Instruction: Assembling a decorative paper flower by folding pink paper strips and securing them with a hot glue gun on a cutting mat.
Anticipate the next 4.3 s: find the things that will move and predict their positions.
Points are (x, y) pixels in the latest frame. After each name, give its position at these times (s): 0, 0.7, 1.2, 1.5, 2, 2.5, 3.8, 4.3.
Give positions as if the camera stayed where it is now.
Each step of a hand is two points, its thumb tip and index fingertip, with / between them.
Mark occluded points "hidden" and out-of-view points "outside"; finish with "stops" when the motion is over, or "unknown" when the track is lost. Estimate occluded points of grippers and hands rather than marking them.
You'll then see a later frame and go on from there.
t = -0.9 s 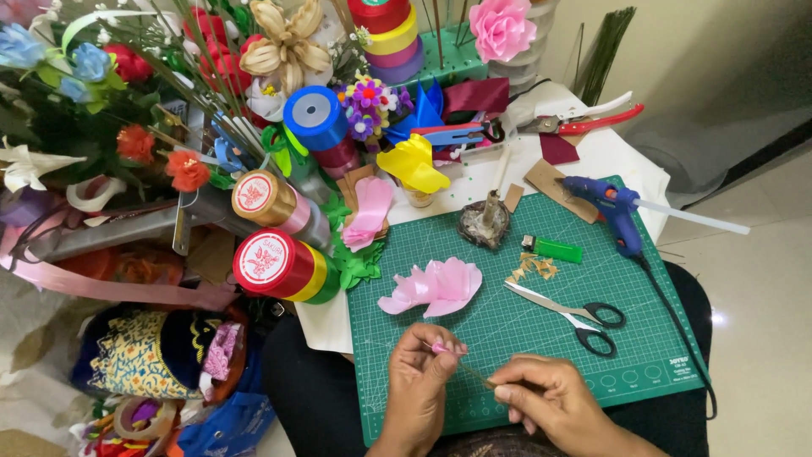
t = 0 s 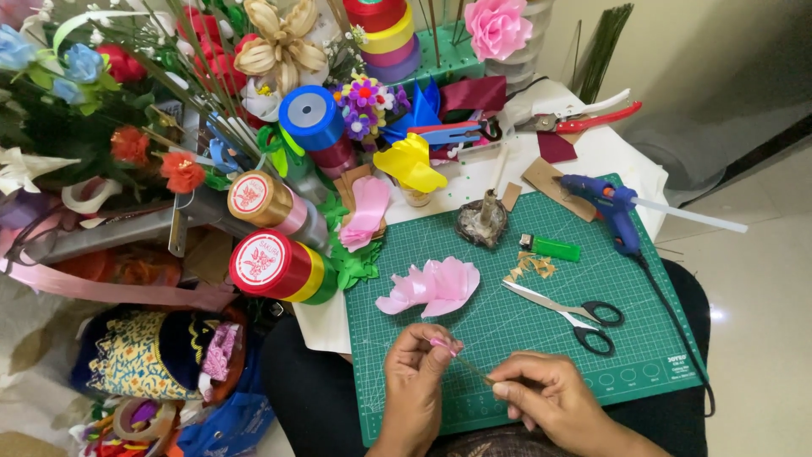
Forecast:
wire stem with pink bud: (463, 362) (464, 362) (464, 372) (466, 370) (468, 363) (469, 364) (360, 283) (466, 326)
left hand: (449, 344)/(444, 346) (451, 348)/(433, 322) (450, 363)/(448, 352) (453, 358)/(451, 354) (447, 342)/(449, 344) (443, 336)/(444, 345) (348, 252)/(327, 219) (462, 339)/(464, 315)
right hand: (496, 388)/(487, 385) (493, 392)/(484, 389) (496, 406)/(490, 412) (500, 401)/(493, 408) (501, 390)/(493, 396) (496, 388)/(490, 396) (423, 422)/(402, 401) (478, 331)/(470, 316)

